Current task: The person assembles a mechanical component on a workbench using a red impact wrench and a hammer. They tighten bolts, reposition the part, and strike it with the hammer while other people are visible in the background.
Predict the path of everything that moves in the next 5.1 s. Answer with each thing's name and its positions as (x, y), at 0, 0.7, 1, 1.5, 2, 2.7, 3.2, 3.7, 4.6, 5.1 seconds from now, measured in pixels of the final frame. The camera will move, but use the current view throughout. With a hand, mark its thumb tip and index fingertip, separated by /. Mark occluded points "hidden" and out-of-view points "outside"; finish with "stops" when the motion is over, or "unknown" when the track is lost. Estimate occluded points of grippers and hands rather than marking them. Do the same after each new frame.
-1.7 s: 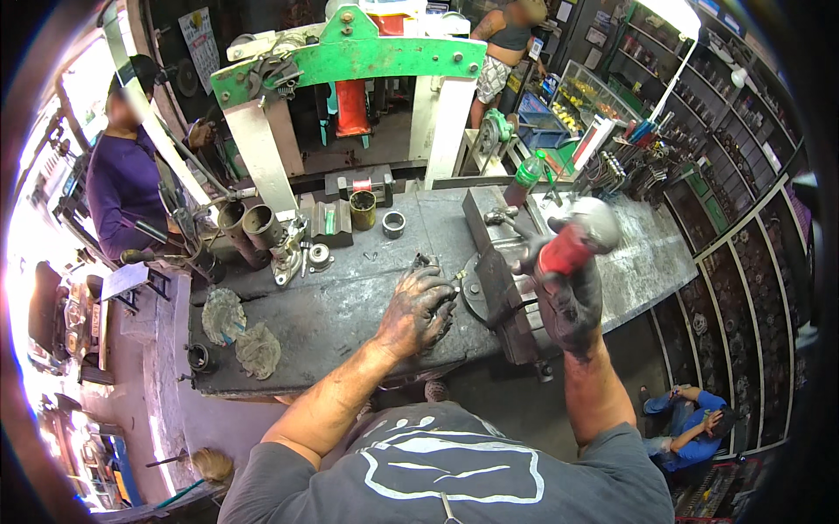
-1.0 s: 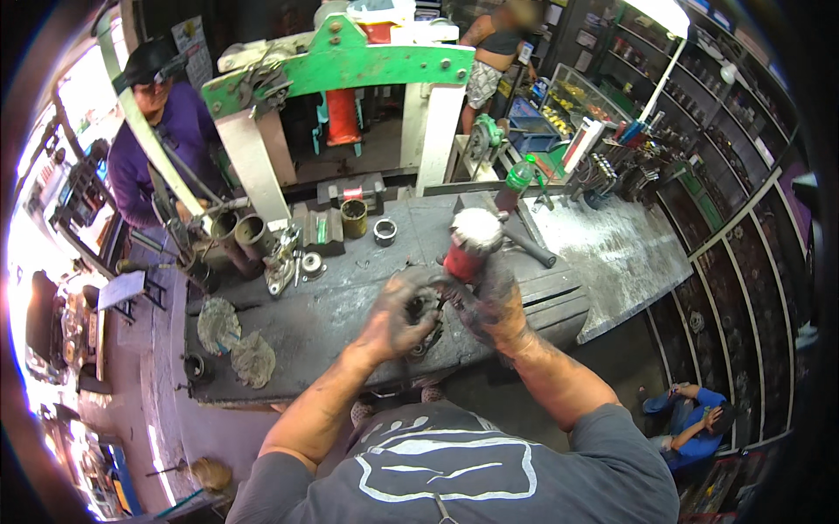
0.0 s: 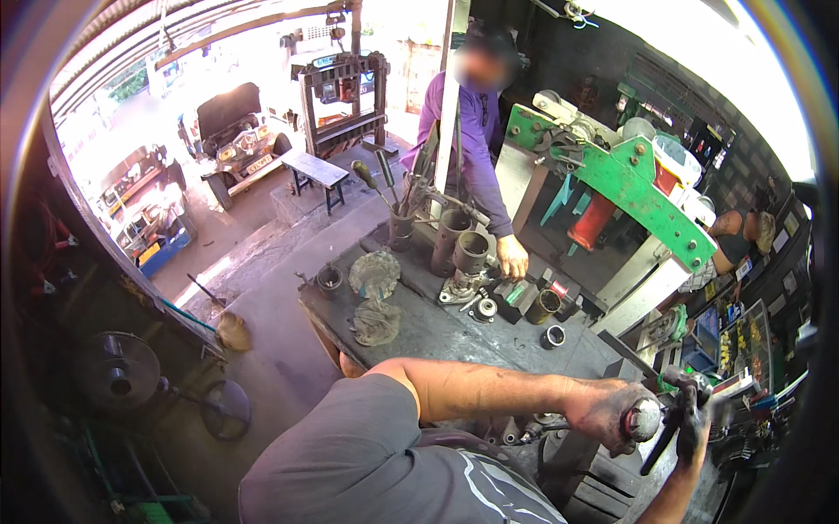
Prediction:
red-handled impact driver: (636, 422) (632, 417) (638, 416) (638, 410) (637, 412) (643, 415) (600, 409) (600, 394) (587, 398) (570, 412)
ball-peen hammer: (669, 430) (681, 409) (727, 404) hidden (689, 408) (708, 414) (641, 367) (637, 408) (625, 431) (625, 431)
left hand: (616, 453)/(631, 434) (627, 441)/(633, 424) (626, 441)/(634, 423) (622, 435)/(635, 409) (623, 444)/(637, 425) (632, 434)/(643, 406) (611, 428)/(612, 413) (610, 421)/(605, 411) (514, 433)/(548, 414) (547, 420)/(557, 405)
right hand: (688, 389)/(684, 382) (688, 424)/(697, 405) (694, 413)/(703, 400) (770, 401)/(756, 382) (675, 435)/(683, 407) (690, 430)/(706, 399) (639, 378)/(640, 367) (635, 361)/(645, 358) (589, 407)/(630, 378) (582, 437)/(602, 406)

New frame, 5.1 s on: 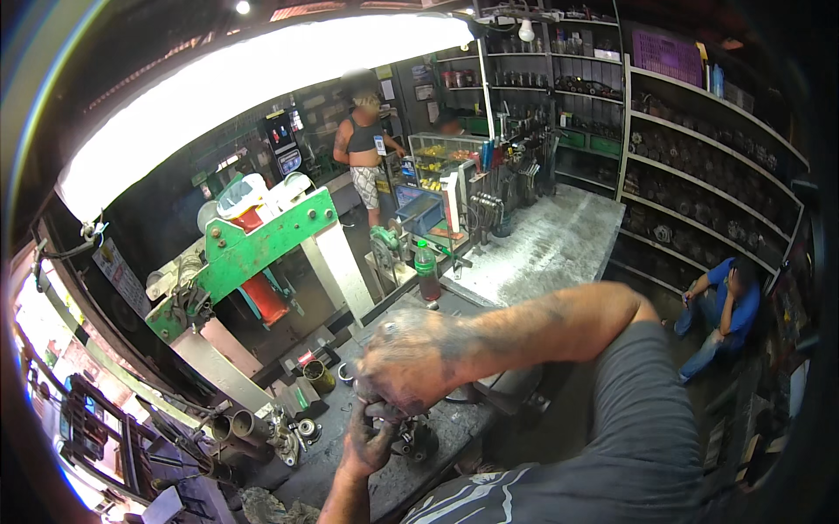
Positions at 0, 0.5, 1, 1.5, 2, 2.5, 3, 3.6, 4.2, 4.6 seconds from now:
red-handled impact driver: (385, 403) (373, 391) (366, 373) (376, 364) (373, 358) (372, 354) (367, 353) (370, 363) (377, 357) (367, 354)
left hand: (395, 418)/(387, 404) (397, 401)/(386, 392) (398, 388)/(375, 371) (405, 383)/(378, 360) (410, 378)/(386, 359) (400, 368)/(374, 356) (407, 373)/(381, 353) (408, 380)/(385, 360) (406, 377)/(385, 353) (413, 398)/(391, 378)
right hand: (399, 406)/(378, 381) (378, 396)/(351, 379) (368, 366)/(347, 342) (375, 360)/(351, 344) (384, 355)/(358, 324) (369, 354)/(337, 334) (368, 363)/(351, 331) (377, 363)/(344, 340) (384, 350)/(347, 334) (373, 362)/(363, 348)

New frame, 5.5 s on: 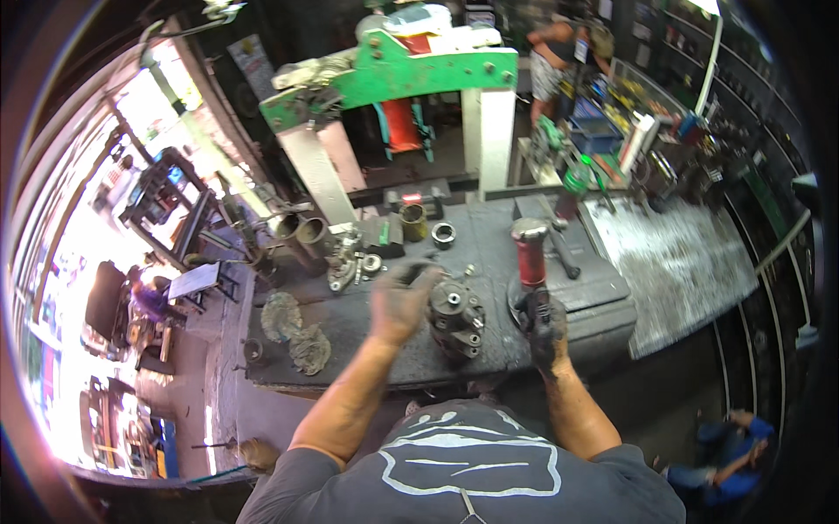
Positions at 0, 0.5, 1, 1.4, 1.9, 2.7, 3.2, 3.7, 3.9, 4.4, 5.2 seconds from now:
red-handled impact driver: (531, 265) (499, 305) (481, 304) stops
small dark metal end cover: (452, 301) (452, 301) (452, 301) (452, 301) (452, 301) (452, 301) (443, 296) (438, 304) (442, 303) (390, 253) (402, 268)
left hand: (432, 275)/(429, 267) (372, 334)/(366, 334) (420, 275)/(413, 266) (399, 314)/(390, 295) (401, 366)/(388, 339) (425, 329)/(469, 292) (428, 327)/(461, 293) (446, 329)/(437, 289) (448, 326)/(433, 281) (405, 264)/(379, 238) (410, 295)/(411, 264)
right hand: (531, 292)/(518, 309) (505, 337)/(506, 338) (515, 355)/(519, 341) (522, 387)/(531, 374) (508, 370)/(509, 359) (503, 404)/(510, 394) (591, 399)/(595, 383) (683, 196)/(683, 190) (668, 208)/(665, 199) (669, 318)/(671, 310) (538, 434)/(554, 420)

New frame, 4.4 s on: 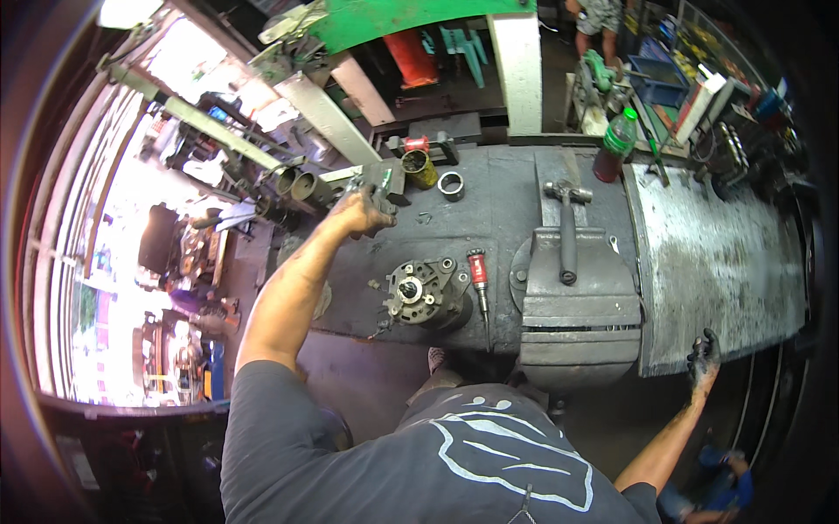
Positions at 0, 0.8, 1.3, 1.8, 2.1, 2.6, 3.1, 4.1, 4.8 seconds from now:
alternator with pulley: (427, 293) (427, 293) (427, 293) (428, 287) (412, 282) (400, 332) (414, 302) (422, 303) (404, 293)
small dark metal end cover: (379, 210) (401, 221) stops
left hand: (391, 224)/(371, 192) (407, 250)/(411, 217) (413, 315)/(412, 268) (430, 314)/(427, 281) (413, 322)/(415, 285) (405, 328)/(424, 350) (408, 284)/(438, 308) (427, 347)/(413, 279) (391, 309)/(405, 251)
right hand: (698, 339)/(705, 330) (510, 426)/(533, 415) (462, 345)/(496, 296) (435, 322)/(469, 262) (418, 306)/(467, 260) (425, 295)/(469, 330) (452, 254)/(475, 284) (455, 331)/(481, 275) (441, 371)/(463, 336)

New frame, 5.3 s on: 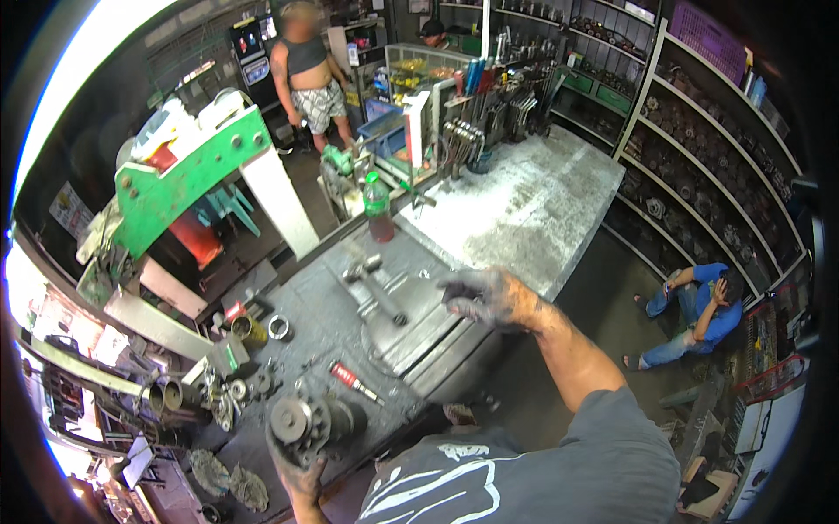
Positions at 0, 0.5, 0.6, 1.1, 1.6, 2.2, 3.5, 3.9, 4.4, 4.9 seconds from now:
ball-peen hammer: (378, 292) (378, 292) (378, 292) (378, 292) (378, 292) (378, 292) (378, 292) (378, 292) (380, 292) (353, 313)
blue-handled screwdriver: (482, 72) (482, 72) (486, 72) (483, 66) (462, 104) (231, 396) (244, 456) (269, 436) (286, 427) (279, 432)
left hand: (326, 460)/(269, 420) (319, 437)/(268, 429) (320, 443)/(270, 437) (319, 448)/(274, 443) (327, 441)/(281, 428) (343, 438)/(285, 403) (336, 443)/(273, 402) (325, 444)/(297, 424) (318, 437)/(313, 429) (315, 436)/(309, 430)
right hand: (450, 307)/(442, 283) (476, 85)/(482, 75) (478, 72)/(482, 59) (483, 44)/(483, 40) (492, 78)/(480, 61) (311, 328)/(296, 289) (254, 426)/(260, 428) (257, 447)/(246, 430) (331, 283)/(347, 250) (306, 310)/(296, 290)

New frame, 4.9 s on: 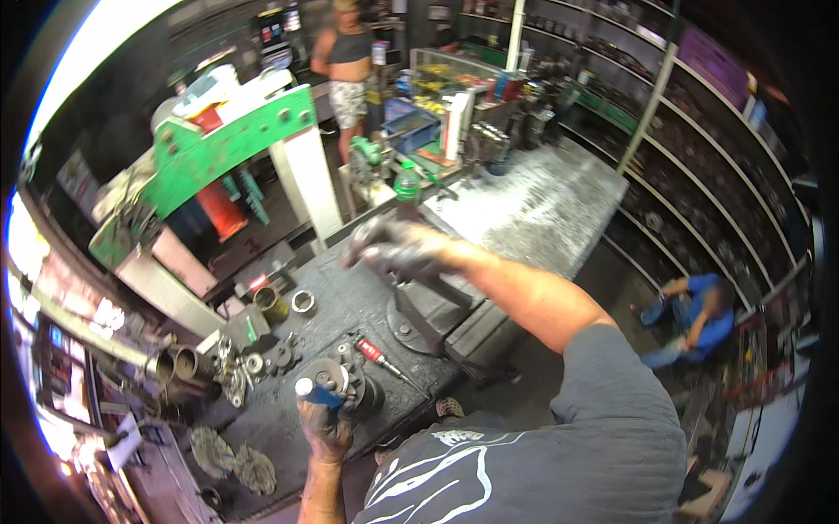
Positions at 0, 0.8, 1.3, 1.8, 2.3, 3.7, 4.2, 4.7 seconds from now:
ball-peen hammer: (417, 269) (306, 365) (322, 326) (330, 346) (270, 224) (415, 260) stops
blue-handled screwdriver: (319, 394) (340, 387) (357, 370) (359, 375) (357, 371) (329, 378) (330, 383) (336, 390)
left hand: (351, 401)/(345, 395) (356, 401)/(347, 393) (365, 397)/(354, 385) (367, 399)/(353, 384) (365, 397)/(354, 390) (371, 407)/(319, 368) (371, 409)/(325, 371) (373, 404)/(312, 367)
right hand: (360, 270)/(348, 252) (319, 375)/(341, 349) (336, 362)/(356, 336) (352, 354)/(342, 341) (279, 339)/(278, 323) (298, 385)/(311, 388) (310, 407)/(327, 402) (325, 421)/(339, 416)

